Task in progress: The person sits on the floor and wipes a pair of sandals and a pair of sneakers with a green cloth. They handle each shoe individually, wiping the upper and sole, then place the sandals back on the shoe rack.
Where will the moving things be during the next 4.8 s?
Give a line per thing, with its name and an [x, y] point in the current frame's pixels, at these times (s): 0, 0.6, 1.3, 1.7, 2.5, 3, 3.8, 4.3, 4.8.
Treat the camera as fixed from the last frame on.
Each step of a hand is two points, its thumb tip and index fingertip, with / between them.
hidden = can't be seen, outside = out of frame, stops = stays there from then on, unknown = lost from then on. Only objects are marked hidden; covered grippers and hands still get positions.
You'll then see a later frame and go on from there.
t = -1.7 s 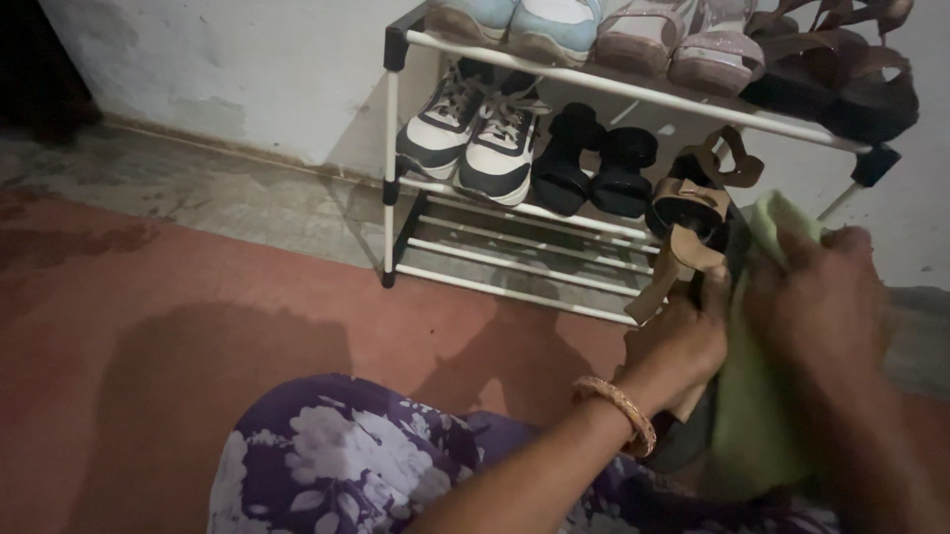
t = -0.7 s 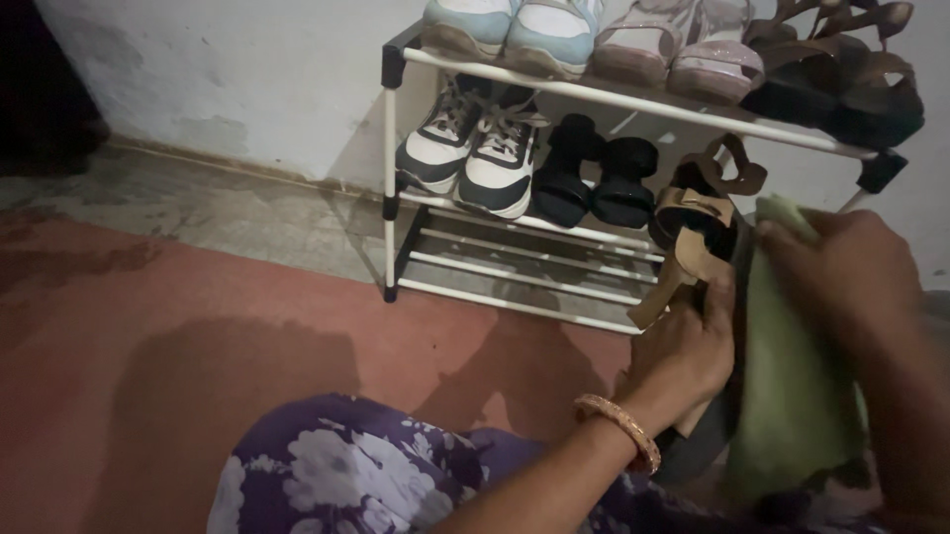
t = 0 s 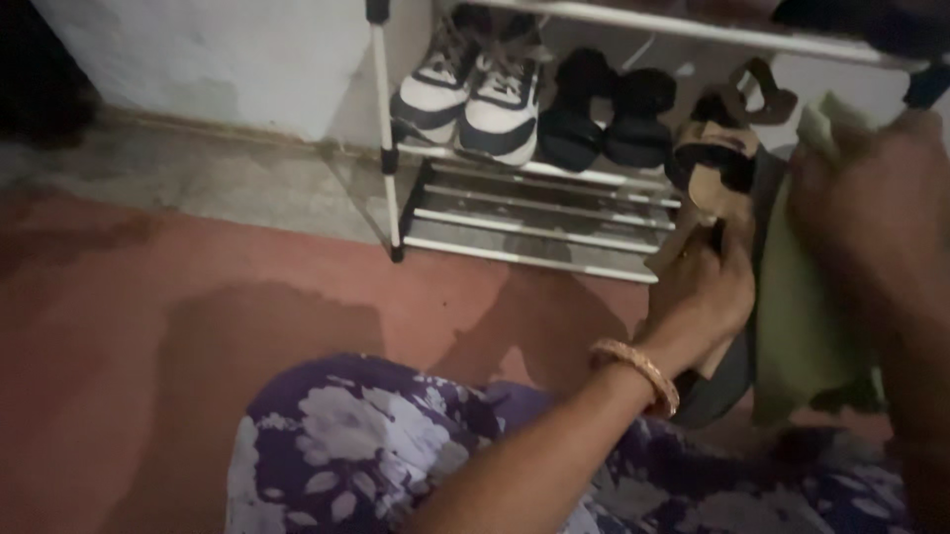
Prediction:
tan strap sandal with black sole: [724, 282] [720, 273] outside outside outside outside outside outside outside
green cloth: [805, 289] [765, 368] outside outside outside outside outside outside outside
left hand: [742, 230]/[729, 229] [720, 198]/[697, 218] outside/[866, 29] outside outside outside outside/[946, 172] [926, 138]/[891, 267] outside/[945, 259]
right hand: [800, 157]/[841, 125] [753, 283]/[775, 239] outside outside outside outside outside outside outside

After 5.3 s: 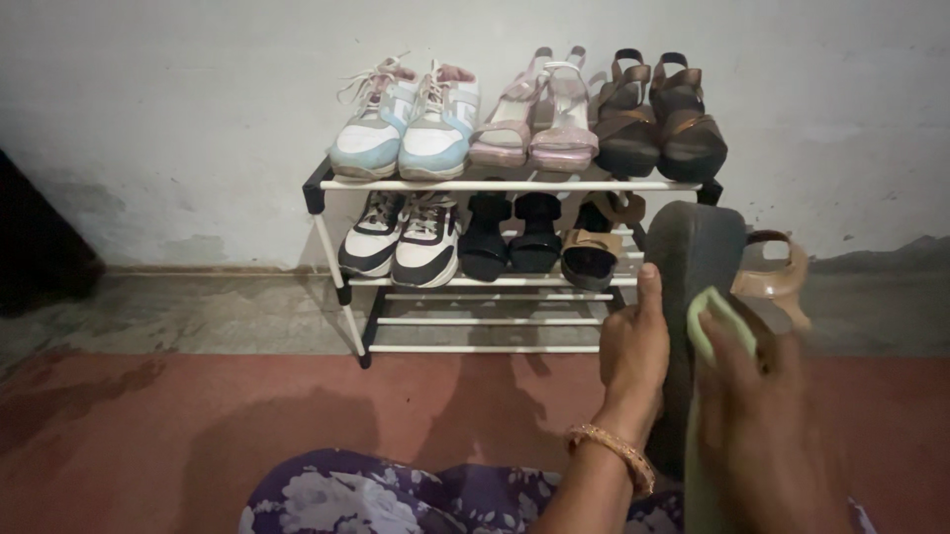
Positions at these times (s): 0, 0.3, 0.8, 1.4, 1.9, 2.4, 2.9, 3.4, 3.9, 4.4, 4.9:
tan strap sandal with black sole: [689, 319] [697, 327] [677, 310] [686, 295] [684, 300] [686, 290] [668, 271] [673, 271] [670, 250] [673, 266] [682, 282]
green cloth: [710, 400] [738, 363] [698, 409] [700, 418] [737, 451] [791, 442] [684, 410] [701, 390] [702, 375] [731, 397] [855, 397]
left hand: [651, 267]/[664, 345] [667, 266]/[678, 348] [638, 270]/[664, 334] [635, 257]/[659, 333] [619, 249]/[675, 269] [657, 272]/[682, 281] [666, 277]/[686, 281] [652, 257]/[681, 283] [671, 250]/[691, 261] [642, 249]/[666, 245] [627, 256]/[686, 260]
right hand: [700, 356]/[707, 307] [739, 240]/[759, 194] [689, 338]/[696, 296] [698, 373]/[704, 326] [782, 358]/[790, 324] [781, 335]/[781, 319] [690, 387]/[697, 332] [688, 383]/[694, 327] [695, 347]/[701, 300] [727, 337]/[741, 286] [794, 344]/[799, 329]

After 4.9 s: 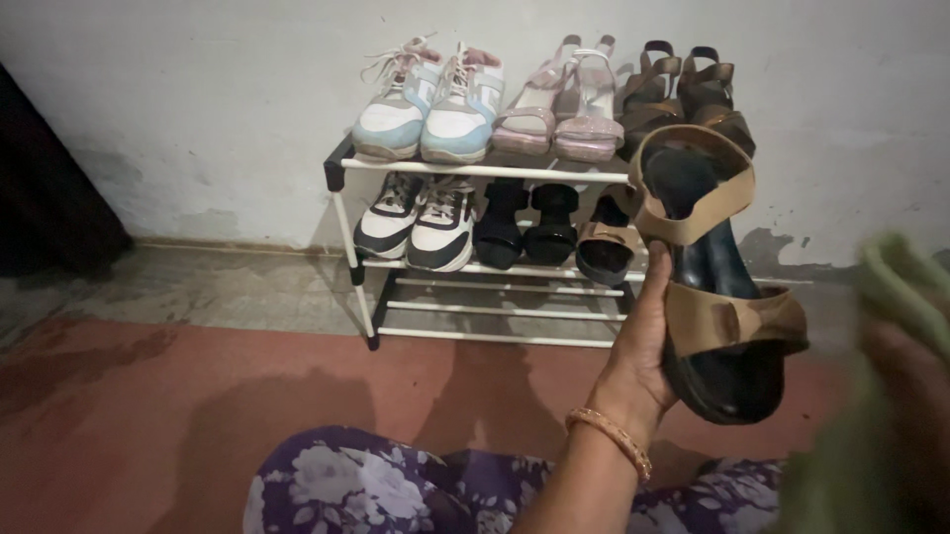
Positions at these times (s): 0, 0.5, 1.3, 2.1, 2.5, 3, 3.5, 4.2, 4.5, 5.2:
tan strap sandal with black sole: [710, 277] [703, 270] [718, 296] [708, 302] [712, 305] [701, 303] [704, 313] [708, 334] [717, 348] [766, 387]
green cloth: [876, 400] [753, 401] [810, 431] [772, 444] [767, 449] [768, 452] [759, 464] [779, 493] [781, 505] [824, 509]
left hand: [656, 247]/[713, 255] [663, 254]/[719, 258] [661, 261]/[723, 274] [667, 266]/[723, 286] [667, 271]/[716, 282] [659, 274]/[705, 286] [670, 280]/[704, 288] [672, 302]/[708, 325] [690, 323]/[718, 343] [687, 336]/[676, 297]
right hand: [818, 346]/[822, 331] [751, 341]/[774, 300] [835, 339]/[818, 335] [773, 390]/[808, 361] [782, 398]/[818, 378] [753, 420]/[768, 381] [745, 439]/[754, 395] [765, 448]/[766, 423] [757, 446]/[760, 430] [788, 450]/[788, 424]

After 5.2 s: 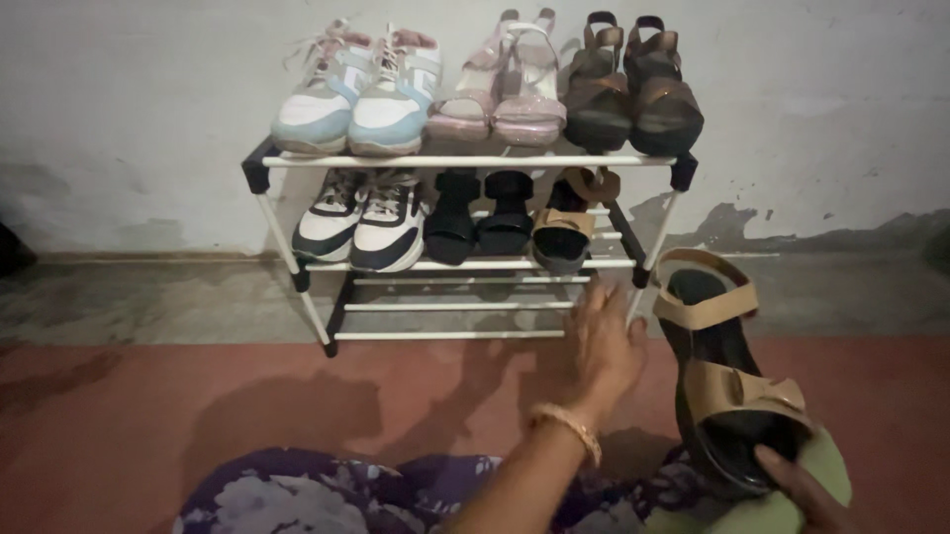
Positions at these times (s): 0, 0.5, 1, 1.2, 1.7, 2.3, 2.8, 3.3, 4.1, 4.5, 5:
tan strap sandal with black sole: [724, 371] [723, 355] [716, 307] [723, 296] [706, 288] [667, 307] [632, 227] [625, 221] [616, 230] stops
green cloth: [787, 497] [757, 484] [673, 467] [673, 456] [667, 428] [660, 442] [612, 336] [600, 306] [617, 339] [632, 339] [612, 333]
left hand: [639, 325]/[627, 284] [658, 319]/[657, 249] [654, 301]/[659, 252] [661, 288]/[657, 229] [624, 266]/[624, 241] [595, 255]/[598, 216] [590, 258]/[597, 218] [593, 274]/[589, 223] [577, 282]/[595, 209] [575, 280]/[599, 221] [591, 275]/[600, 221]
right hand: [747, 438]/[748, 408] [741, 403]/[741, 384] [730, 375]/[731, 364] [735, 362]/[723, 359] [719, 348]/[719, 343] [680, 380]/[700, 352] [639, 270]/[665, 249] [625, 243]/[650, 229] [614, 262]/[655, 250] [601, 278]/[650, 248] [593, 294]/[602, 265]

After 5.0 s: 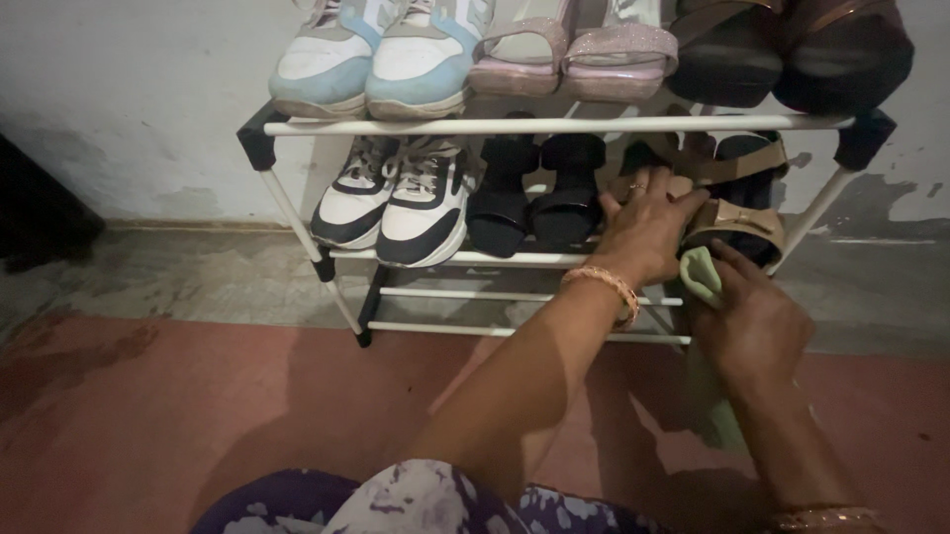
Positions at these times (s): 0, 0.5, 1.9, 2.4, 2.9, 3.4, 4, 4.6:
tan strap sandal with black sole: [739, 208] [739, 207] [736, 208] [737, 195] [727, 195] [739, 176] [748, 191] [745, 192]
green cloth: [710, 349] [713, 358] [737, 370] [738, 363] [755, 347] [729, 342] [726, 352] [752, 357]
left hand: [685, 267]/[705, 193] [671, 291]/[700, 191] [669, 275]/[697, 190] [685, 277]/[699, 194] [702, 262]/[697, 170] [703, 271]/[710, 182] [671, 271]/[706, 177] [717, 230]/[733, 176]
right hand: [687, 294]/[703, 255] [691, 297]/[712, 256] [699, 284]/[730, 245] [704, 274]/[745, 237] [740, 268]/[778, 216] [737, 272]/[714, 203] [725, 278]/[706, 215] [738, 276]/[754, 231]

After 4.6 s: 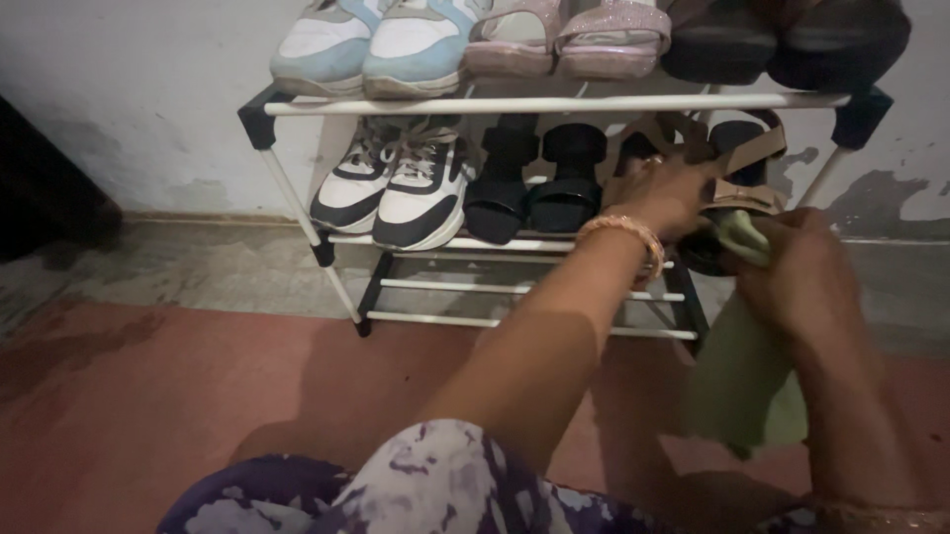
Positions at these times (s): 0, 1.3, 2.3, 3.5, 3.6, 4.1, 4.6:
green cloth: [745, 356] [699, 360] [643, 375] [669, 356] [672, 352] [703, 370] [705, 378]
tan strap sandal with black sole: [647, 175] [654, 189] [630, 191] stops
left hand: [711, 227]/[728, 174] [667, 217]/[631, 166] [607, 236]/[576, 181] [695, 231]/[681, 169] [712, 225]/[701, 171] [752, 239]/[738, 172] [730, 227]/[731, 193]
right hand: [731, 273]/[748, 228] [671, 278]/[657, 225] [649, 294]/[623, 229] [702, 275]/[700, 232] [724, 276]/[721, 234] [744, 262]/[778, 242] [692, 272]/[781, 214]

